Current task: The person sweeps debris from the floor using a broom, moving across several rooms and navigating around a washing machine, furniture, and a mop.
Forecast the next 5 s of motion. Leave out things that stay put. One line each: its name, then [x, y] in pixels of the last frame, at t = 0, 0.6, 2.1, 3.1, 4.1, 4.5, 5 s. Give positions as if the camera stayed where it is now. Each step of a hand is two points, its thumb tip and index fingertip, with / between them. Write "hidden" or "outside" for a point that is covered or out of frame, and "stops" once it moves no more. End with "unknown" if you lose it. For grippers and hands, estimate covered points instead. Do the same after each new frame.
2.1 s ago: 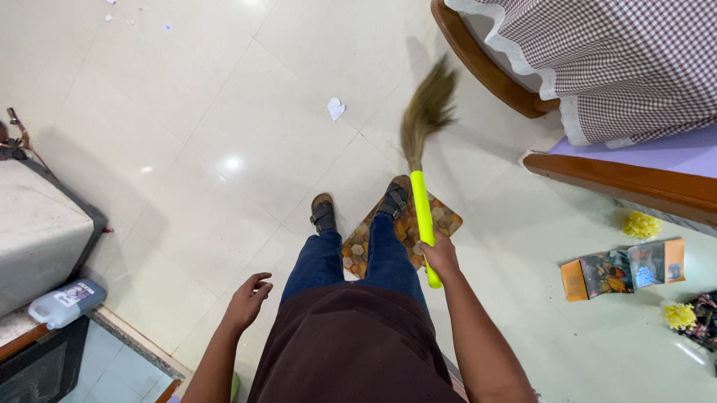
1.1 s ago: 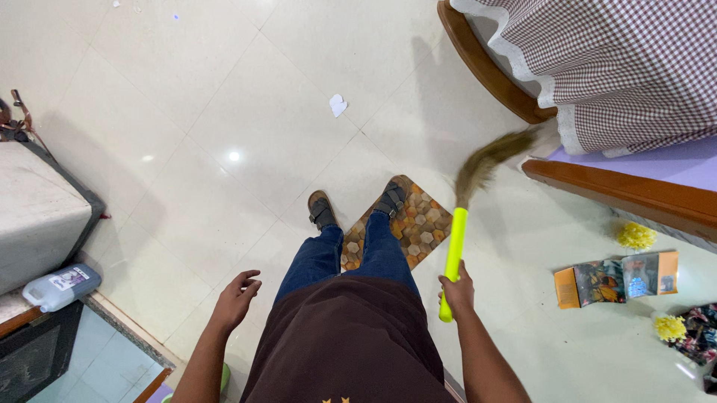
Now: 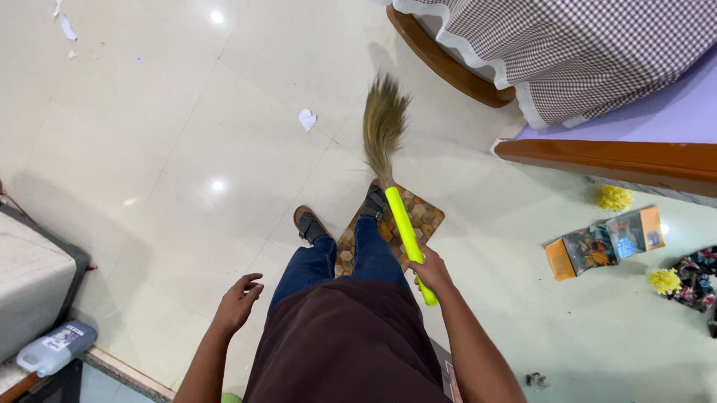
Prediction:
grass broom with neon yellow handle: [391, 190] [513, 206] [426, 227] [314, 239] [171, 188] [197, 232] [128, 174]
broad white paper scrap: [307, 119] [307, 119] [307, 119] [307, 119] [123, 88] [102, 77] [92, 74]
left hand: [260, 284]/[259, 274] [279, 252]/[278, 241] [199, 257]/[202, 245] [156, 271]/[162, 260] [25, 285]/[36, 276] [6, 252]/[24, 242] outside
right hand: [409, 263]/[418, 237] [469, 294]/[470, 288] [393, 293]/[421, 281] [298, 322]/[321, 303] [161, 260]/[189, 240] [157, 307]/[191, 287] [116, 243]/[143, 221]

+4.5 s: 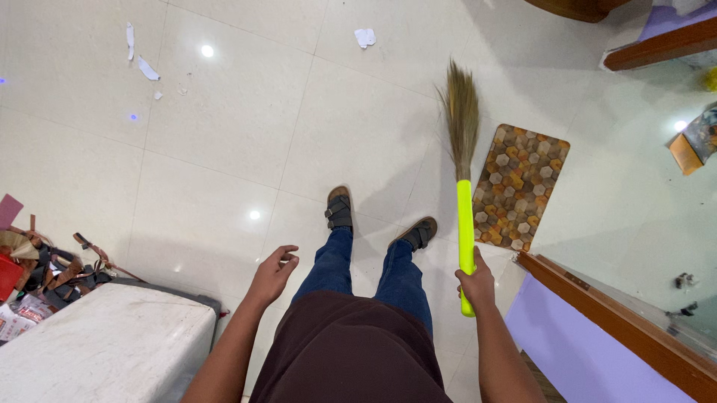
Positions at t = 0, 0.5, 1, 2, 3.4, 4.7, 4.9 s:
grass broom with neon yellow handle: [464, 185] [365, 152] [406, 194] [362, 122] [413, 149] [442, 63] [430, 44]
broad white paper scrap: [365, 37] [354, 37] [308, 18] stops
left hand: [295, 260]/[294, 250] [250, 320]/[248, 313] [271, 284]/[270, 276] [289, 301]/[288, 296] [486, 265]/[473, 263] [552, 189]/[539, 197] [547, 182]/[534, 189]
right hand: [456, 271]/[475, 243] [376, 226]/[387, 198] [425, 295]/[438, 261] [415, 218]/[425, 199] [513, 125]/[477, 110] outside outside

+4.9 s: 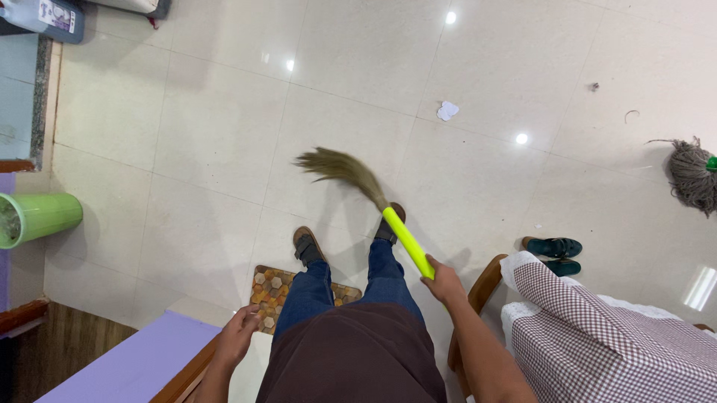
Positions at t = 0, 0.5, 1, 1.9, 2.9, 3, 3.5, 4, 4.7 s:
grass broom with neon yellow handle: [388, 210] [450, 152] [454, 221] [327, 130] [314, 51] [298, 47] [382, 13] [319, 55] outside
left hand: [258, 315]/[257, 307] [269, 316]/[266, 309] [268, 301]/[266, 295] [272, 237]/[278, 233] [235, 144]/[249, 139] [231, 142]/[244, 135] [221, 158]/[232, 155] [238, 137]/[253, 132] [228, 151]/[241, 148]
right hand: [422, 277]/[428, 249] [449, 245]/[468, 224] [459, 299]/[475, 281] [375, 190]/[377, 164] [347, 127]/[357, 104] [330, 114]/[341, 96] [371, 82]/[389, 81] [343, 136]/[358, 113] [371, 96]/[392, 81]

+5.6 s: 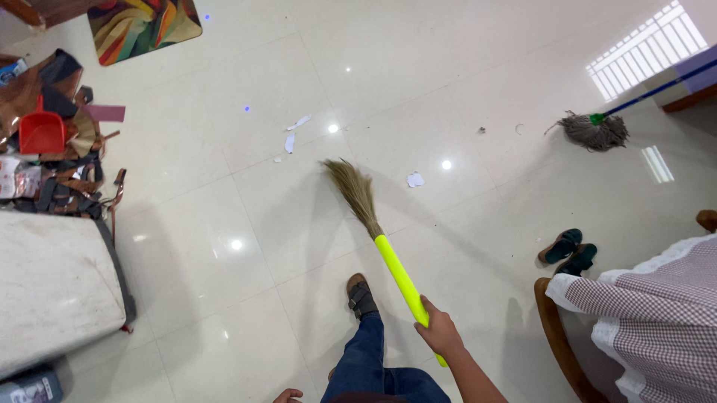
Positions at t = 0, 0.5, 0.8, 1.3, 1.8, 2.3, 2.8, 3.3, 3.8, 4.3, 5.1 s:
grass broom with neon yellow handle: [381, 240] [448, 329] outside [407, 273] [404, 300] [389, 237] [471, 293] [507, 318] [546, 281] [515, 253] [462, 282]
left hand: [315, 386]/[319, 375] [290, 395]/[297, 382] outside/[286, 391] [230, 310]/[237, 300] [246, 280]/[251, 274] [231, 273]/[237, 268] [273, 269]/[278, 265] [337, 296]/[345, 289] [343, 296]/[347, 285] [354, 326]/[356, 315] [319, 332]/[322, 323]
right hand: [419, 328]/[426, 298] outside outside [368, 326]/[376, 321] [362, 380]/[385, 369] [358, 297]/[375, 289] [414, 367]/[436, 362] [472, 366]/[480, 363] [510, 349]/[524, 344] [488, 299]/[497, 296] [467, 351]/[479, 334]

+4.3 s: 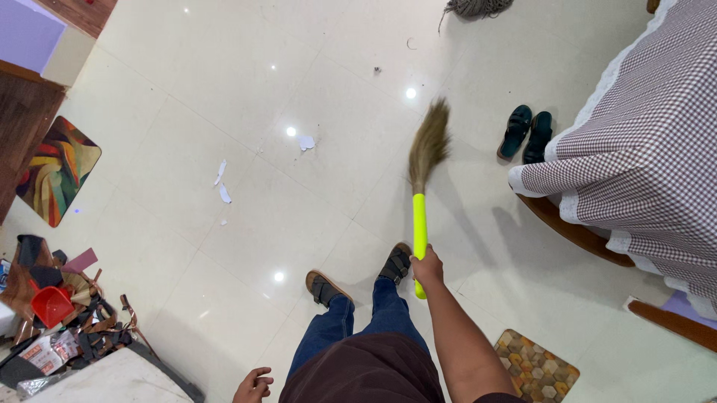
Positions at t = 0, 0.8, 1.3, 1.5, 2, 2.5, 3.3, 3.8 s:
grass broom with neon yellow handle: [419, 197] [385, 252] [292, 187] [265, 198] [189, 258] [187, 207] [224, 206] [249, 265]
thin white paper strip: [220, 172] [220, 172] [220, 172] [220, 172] [220, 172] [120, 159] [224, 131] [224, 131]
short white paper strip: [224, 194] [224, 194] [224, 194] [224, 194] [224, 194] [132, 160] [234, 121] [234, 121]
left hand: [273, 366]/[280, 350] [266, 376]/[271, 363] [235, 352]/[240, 344] [217, 326]/[221, 320] [187, 358]/[196, 349] [190, 356]/[200, 345] [185, 335]/[192, 331] [172, 346]/[180, 340]
right hand: [412, 255]/[424, 245] [409, 316]/[421, 291] [318, 257]/[327, 241] [305, 274]/[316, 243] [239, 273]/[237, 252] [226, 252]/[238, 231] [255, 261]/[267, 239] [269, 329]/[286, 305]

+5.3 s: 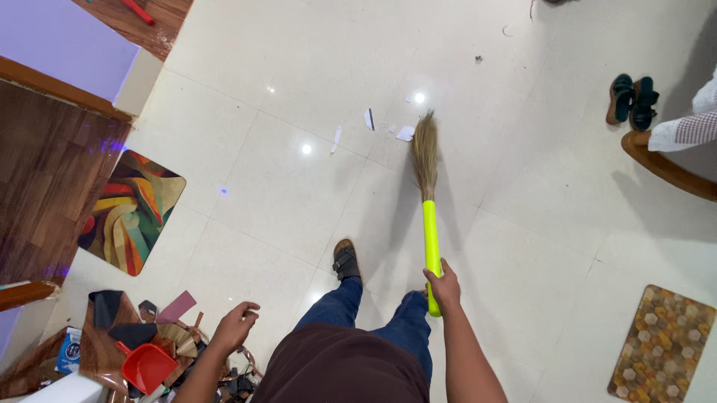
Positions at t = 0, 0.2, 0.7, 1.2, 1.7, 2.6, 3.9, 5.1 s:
grass broom with neon yellow handle: [429, 205] [441, 213] [393, 224] [362, 154] [345, 197] [393, 149] [277, 156] [250, 120]
broad white paper scrap: [406, 133] [391, 129] [391, 129] [325, 86] [343, 89] stops
left hand: [258, 316]/[260, 310] [261, 295]/[263, 290] [264, 310]/[266, 305] [265, 318]/[267, 313] [301, 298]/[301, 293] [371, 289]/[368, 283] [307, 224]/[311, 227] [296, 136]/[294, 146]
right hand: [424, 275]/[442, 261] [431, 298]/[452, 281] [382, 283]/[392, 272] [375, 233]/[390, 213] [430, 222]/[414, 199] [474, 178]/[461, 156] [339, 157]/[328, 145] [284, 148]/[289, 138]

